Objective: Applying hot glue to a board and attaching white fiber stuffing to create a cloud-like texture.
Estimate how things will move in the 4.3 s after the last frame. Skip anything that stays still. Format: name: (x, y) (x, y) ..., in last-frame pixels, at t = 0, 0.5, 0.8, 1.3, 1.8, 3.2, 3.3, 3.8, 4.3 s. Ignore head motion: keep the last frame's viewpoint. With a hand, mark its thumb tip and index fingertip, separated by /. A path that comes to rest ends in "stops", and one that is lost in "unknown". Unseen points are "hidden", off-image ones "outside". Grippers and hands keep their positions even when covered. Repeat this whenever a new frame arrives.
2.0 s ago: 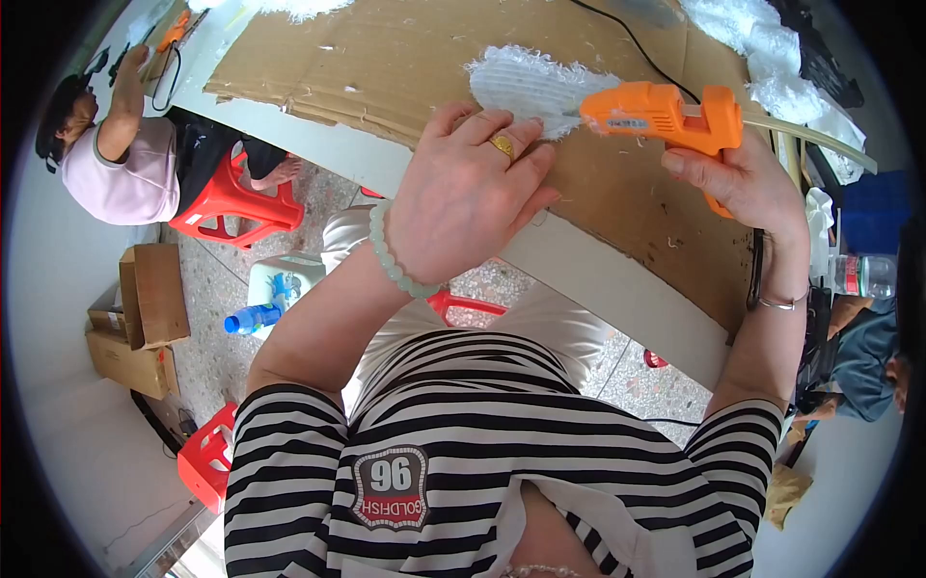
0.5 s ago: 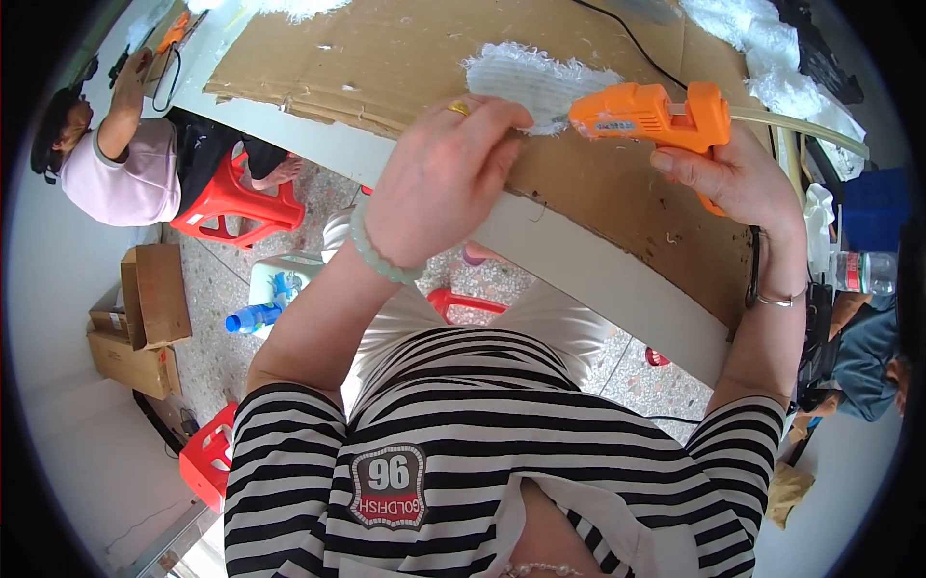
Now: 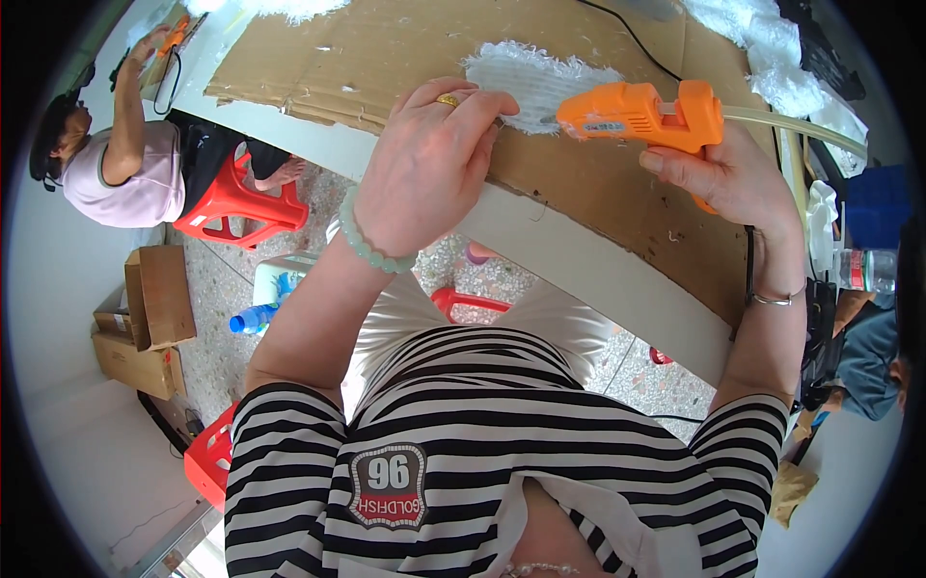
orange hot glue gun: (653, 117) (643, 121) (654, 109) (620, 116) (612, 108) (596, 95) (595, 93) (587, 85) (580, 71)
left hand: (484, 125)/(506, 110) (475, 115)/(505, 104) (473, 121)/(501, 104) (468, 128)/(491, 109) (496, 167)/(496, 141) stops
right hand: (646, 169)/(644, 133) (633, 171)/(634, 144) (648, 158)/(644, 122) (610, 163)/(621, 145) (599, 153)/(609, 141) (588, 139)/(598, 126) (587, 137)/(598, 125) (581, 125)/(591, 115) (574, 111)/(574, 95)

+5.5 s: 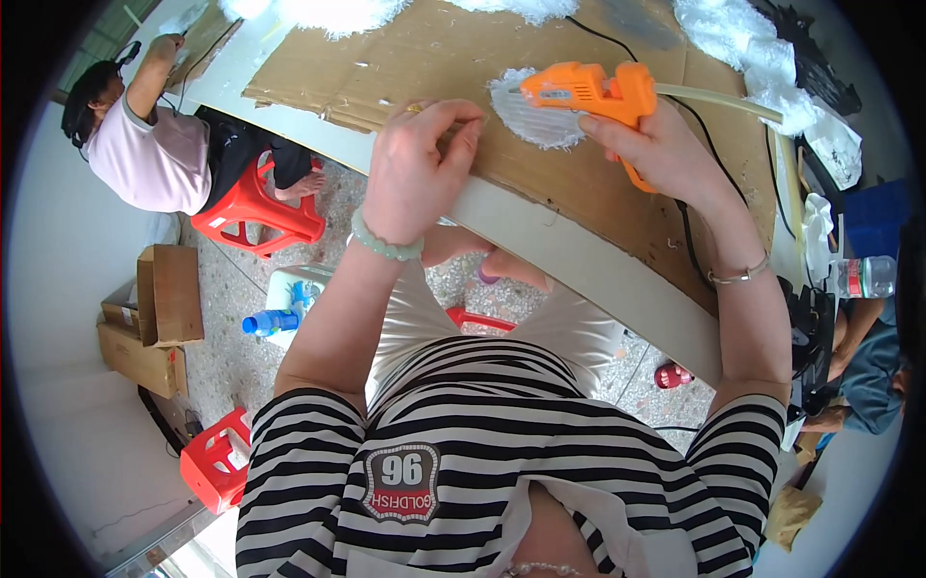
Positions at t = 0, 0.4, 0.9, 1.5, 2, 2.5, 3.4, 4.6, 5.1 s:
orange hot glue gun: (599, 94) (653, 74) (677, 75) (678, 82) (673, 83) (665, 82) (664, 83) (614, 100) (600, 95)
left hand: (478, 137)/(478, 133) (479, 104)/(473, 103) (505, 87)/(506, 77) (478, 76)/(496, 62) (468, 89)/(467, 83) (503, 83)/(509, 82) (490, 83)/(517, 80) (497, 86)/(510, 75) (493, 84)/(507, 72)
right hand: (589, 129)/(598, 125) (635, 90)/(624, 108) (668, 76)/(645, 90) (670, 76)/(638, 96) (659, 79)/(633, 95) (647, 82)/(621, 86) (645, 85)/(621, 86) (599, 117)/(587, 112) (586, 112)/(580, 112)

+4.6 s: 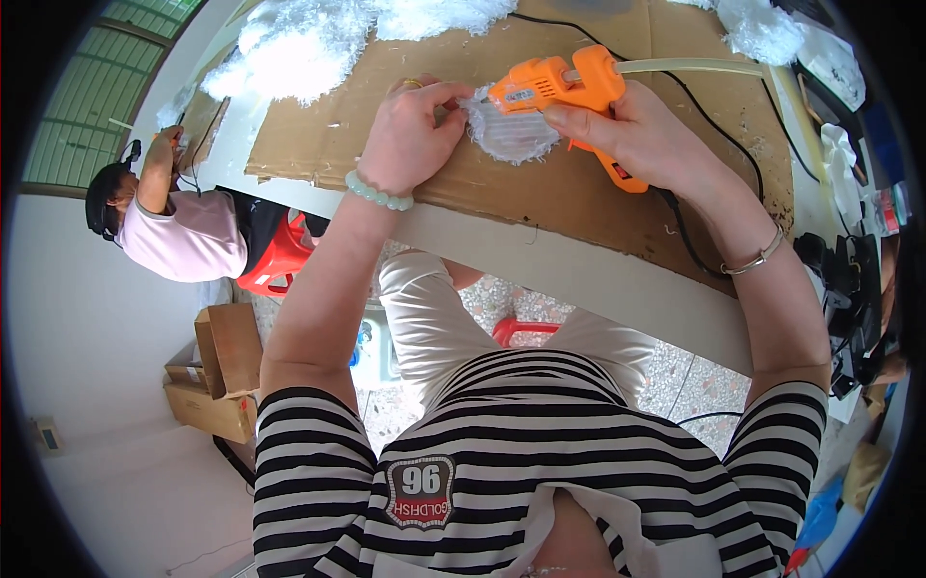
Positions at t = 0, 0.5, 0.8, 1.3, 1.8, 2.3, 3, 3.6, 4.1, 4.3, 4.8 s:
orange hot glue gun: (564, 91) (552, 90) (549, 94) (632, 25) (648, 30) (643, 39) (630, 48) (629, 52) stops
white fluffy fabric piece: (514, 124) (514, 124) (514, 124) (514, 124) (514, 124) (514, 124) (531, 116) (540, 115) stops
left hand: (457, 112)/(466, 95) (455, 109)/(466, 92) (459, 109)/(467, 98) (467, 104)/(470, 97) (465, 100)/(473, 102) (440, 126)/(450, 106) (482, 124)/(488, 112) (459, 135)/(473, 122) (483, 133)/(499, 113) (495, 129)/(506, 112) (504, 144)/(505, 138)
right hand: (550, 117)/(545, 112) (538, 114)/(542, 112) (536, 117)/(543, 118) (626, 32)/(615, 53) (643, 25)/(620, 47) (638, 25)/(613, 41) (615, 35)/(595, 43) (616, 44)/(595, 65) (612, 46)/(588, 49) stops

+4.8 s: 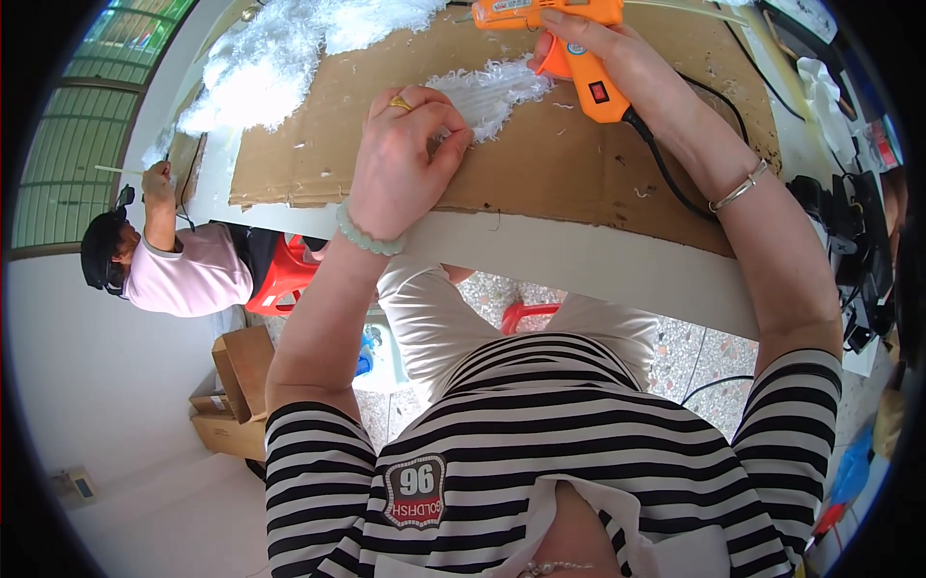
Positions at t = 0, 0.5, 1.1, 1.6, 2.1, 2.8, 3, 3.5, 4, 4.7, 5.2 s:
orange hot glue gun: (566, 20) (562, 21) (558, 18) (565, 18) (566, 18) (553, 20) (561, 18) (561, 17) (565, 15) (569, 11) outside
left hand: (459, 134)/(457, 128) (452, 111)/(447, 97) (472, 102)/(462, 96) (484, 104)/(467, 97) (493, 94)/(468, 84) (466, 108)/(456, 86) (463, 103)/(454, 83) (457, 106)/(460, 82) (470, 119)/(466, 86) (354, 46)/(369, 61) (409, 76)/(405, 76)
right hand: (543, 12)/(521, 20) (540, 11)/(515, 12) (536, 14)/(533, 51) (541, 17)/(537, 52) (546, 16)/(538, 54) (527, 22)/(506, 21) (531, 16)/(506, 12) (536, 9)/(517, 24) (539, 10)/(517, 17) (563, 1)/(546, 31) outside

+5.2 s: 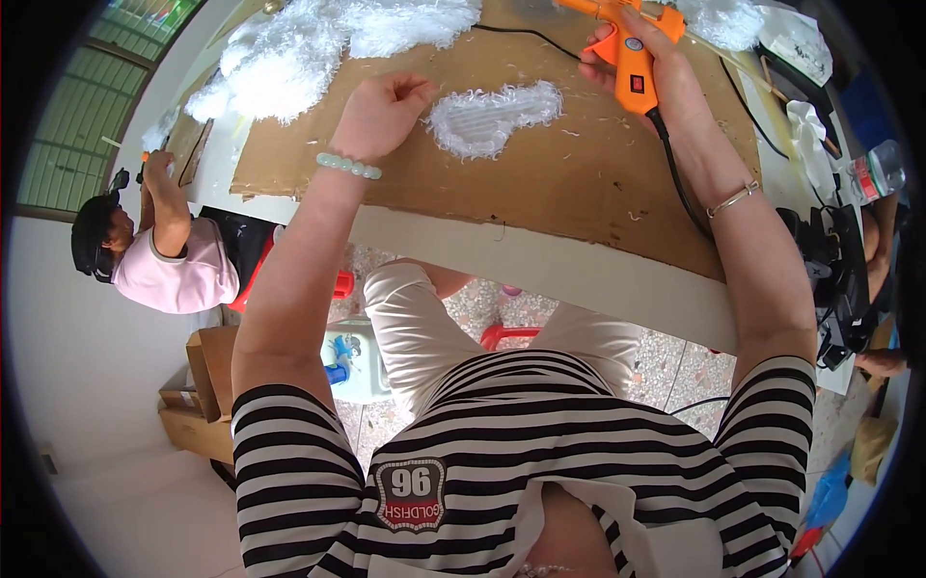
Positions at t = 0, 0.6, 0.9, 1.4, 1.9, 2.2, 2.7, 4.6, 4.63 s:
orange hot glue gun: (625, 26) (631, 25) (636, 30) (630, 32) (626, 31) (627, 32) (598, 36) (576, 49) (583, 49)
white fluffy fabric piece: (489, 118) (489, 118) (461, 87) (367, 48) (402, 82) (436, 72) (491, 81) (504, 122) (501, 120)
left hand: (431, 88)/(426, 89) (461, 117)/(445, 93) (423, 93)/(420, 77) (365, 79)/(370, 65) (395, 113)/(399, 101) (413, 124)/(413, 102) (449, 124)/(452, 98) (488, 88)/(496, 94) (481, 88)/(489, 93)
right hand: (626, 11)/(597, 26) (632, 14)/(610, 33) (637, 17)/(618, 35) (631, 22)/(613, 41) (629, 25)/(611, 42) (628, 28)/(611, 44) (571, 63)/(563, 51) (540, 84)/(542, 76) (543, 81)/(545, 72)

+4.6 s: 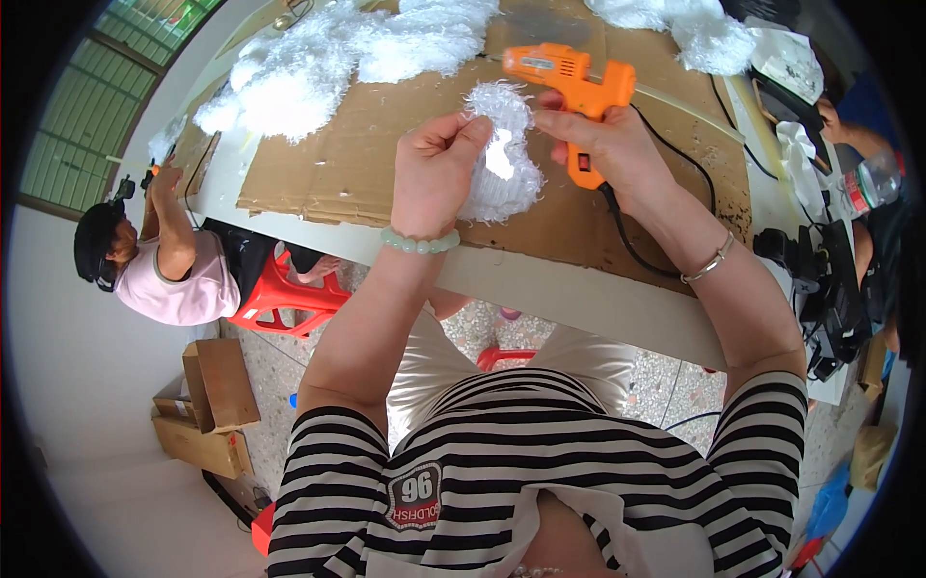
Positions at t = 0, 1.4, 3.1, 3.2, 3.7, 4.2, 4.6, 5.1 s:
orange hot glue gun: (577, 82) (587, 92) (571, 85) (579, 85) (616, 61) (590, 69) (565, 80) (525, 118)
white fluffy fabric piece: (499, 152) (259, 64) hidden hidden hidden hidden hidden hidden
white fluffy fabric piece: hidden hidden (381, 23) (367, 11) (404, 80) (473, 171) (498, 161) (504, 188)
left hand: (480, 120)/(489, 125) (247, 54)/(241, 57) (362, 10)/outside (344, 4)/outside (386, 60)/(399, 51) (441, 143)/(434, 120) (474, 182)/(475, 167) (487, 229)/(499, 199)
right hand: (540, 115)/(542, 105) (566, 116)/(562, 113) (542, 112)/(541, 110) (550, 107)/(550, 108) (587, 72)/(580, 71) (559, 88)/(551, 79) (540, 126)/(532, 106) (526, 167)/(523, 146)

